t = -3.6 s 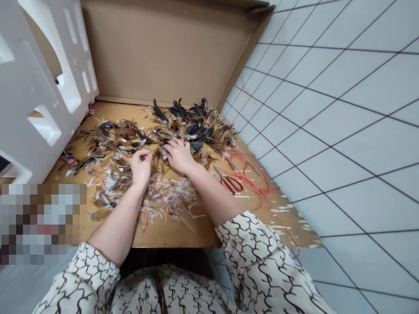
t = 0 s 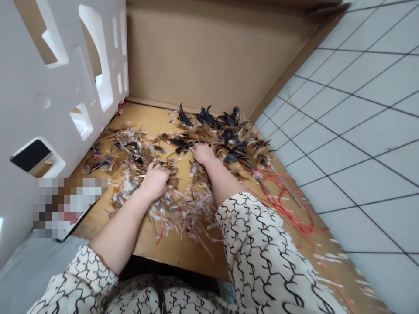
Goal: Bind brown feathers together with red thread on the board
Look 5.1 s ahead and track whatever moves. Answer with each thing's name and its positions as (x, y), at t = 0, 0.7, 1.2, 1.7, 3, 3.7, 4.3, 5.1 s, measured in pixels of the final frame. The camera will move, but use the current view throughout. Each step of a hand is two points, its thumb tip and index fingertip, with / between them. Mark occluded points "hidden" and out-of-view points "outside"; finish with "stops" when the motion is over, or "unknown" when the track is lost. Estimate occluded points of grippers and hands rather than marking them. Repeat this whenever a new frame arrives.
small bunch of brown feathers: hidden (174, 175) (179, 184) (179, 183) (181, 184) (173, 181) (166, 177) (178, 187)
left hand: (163, 179)/(167, 180) (174, 175)/(170, 174) (187, 185)/(177, 181) (184, 185)/(176, 182) (184, 184)/(178, 182) (177, 178)/(173, 180) (168, 167)/(161, 168) (183, 180)/(179, 177)
right hand: (193, 150)/(193, 147) (169, 179)/(170, 179) (174, 187)/(177, 191) (178, 183)/(183, 186) (177, 184)/(181, 185) (173, 187)/(172, 192) (162, 202)/(167, 210) (175, 183)/(180, 190)

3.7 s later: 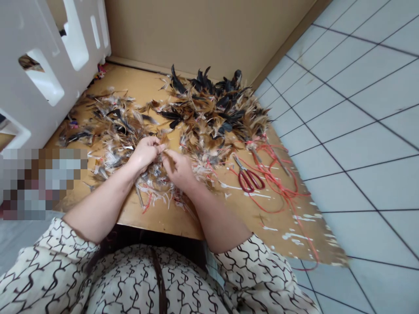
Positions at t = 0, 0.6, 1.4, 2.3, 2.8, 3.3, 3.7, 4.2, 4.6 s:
small bunch of brown feathers: (162, 150) (154, 145) (167, 155) (173, 153) (184, 147) (174, 151) (171, 152) (171, 149) (164, 153)
left hand: (167, 147)/(162, 148) (157, 134)/(148, 135) (173, 147)/(169, 145) (171, 154)/(168, 158) (154, 151)/(155, 153) (148, 142)/(154, 137) (143, 134)/(144, 136) (159, 132)/(154, 134) (171, 139)/(163, 139)
right hand: (162, 156)/(161, 162) (149, 171)/(154, 179) (163, 149)/(170, 158) (171, 142)/(176, 154) (179, 137)/(186, 148) (166, 149)/(168, 151) (164, 152)/(163, 150) (172, 144)/(171, 149) (163, 153)/(166, 154)

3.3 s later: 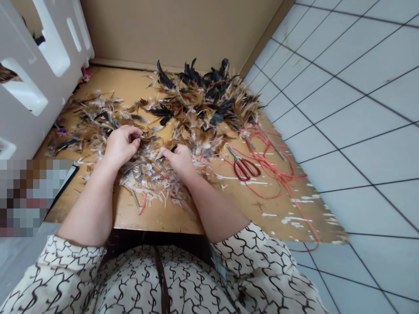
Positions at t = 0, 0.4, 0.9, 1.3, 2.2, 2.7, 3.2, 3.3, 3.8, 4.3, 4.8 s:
small bunch of brown feathers: (165, 148) (163, 149) (161, 147) (154, 152) (160, 143) (159, 144) (162, 146) (162, 146) (161, 148) (158, 148) (161, 144)
left hand: (139, 142)/(144, 137) (133, 135)/(134, 137) (146, 131)/(142, 133) (159, 137)/(152, 138) (161, 133)/(153, 139) (161, 149)/(152, 145) (165, 151)/(158, 146) (166, 152)/(158, 146) (159, 153)/(155, 151) (153, 150)/(151, 152) (163, 149)/(155, 147)
right hand: (157, 147)/(159, 149) (156, 151)/(155, 149) (162, 142)/(161, 147) (154, 152)/(157, 152) (158, 146)/(165, 152) (159, 144)/(164, 149) (159, 148)/(165, 151) (160, 149)/(166, 152) (160, 151)/(167, 153) (156, 148)/(160, 148) (160, 149)/(163, 150)

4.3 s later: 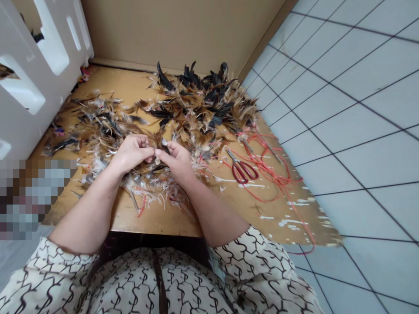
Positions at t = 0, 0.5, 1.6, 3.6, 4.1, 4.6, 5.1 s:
small bunch of brown feathers: (157, 149) (161, 146) (159, 145) (140, 154) (140, 156) (140, 164) (154, 155)
left hand: (152, 152)/(151, 153) (163, 151)/(155, 148) (166, 148)/(152, 151) (146, 136)/(137, 138) (143, 137)/(138, 137) (126, 128)/(121, 128) (156, 131)/(145, 143)
right hand: (156, 150)/(159, 149) (159, 151)/(163, 152) (160, 147)/(165, 154) (142, 168)/(145, 177) (139, 173)/(139, 178) (140, 176)/(143, 186) (166, 143)/(173, 154)

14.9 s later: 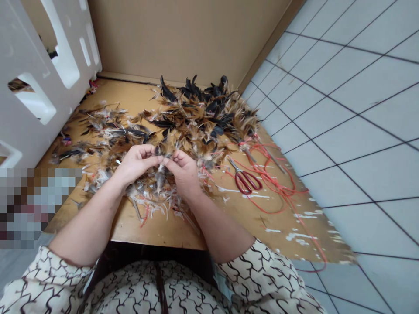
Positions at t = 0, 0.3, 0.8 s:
right hand: (162, 159)/(169, 163) (162, 157)/(167, 160) (163, 158)/(164, 155)

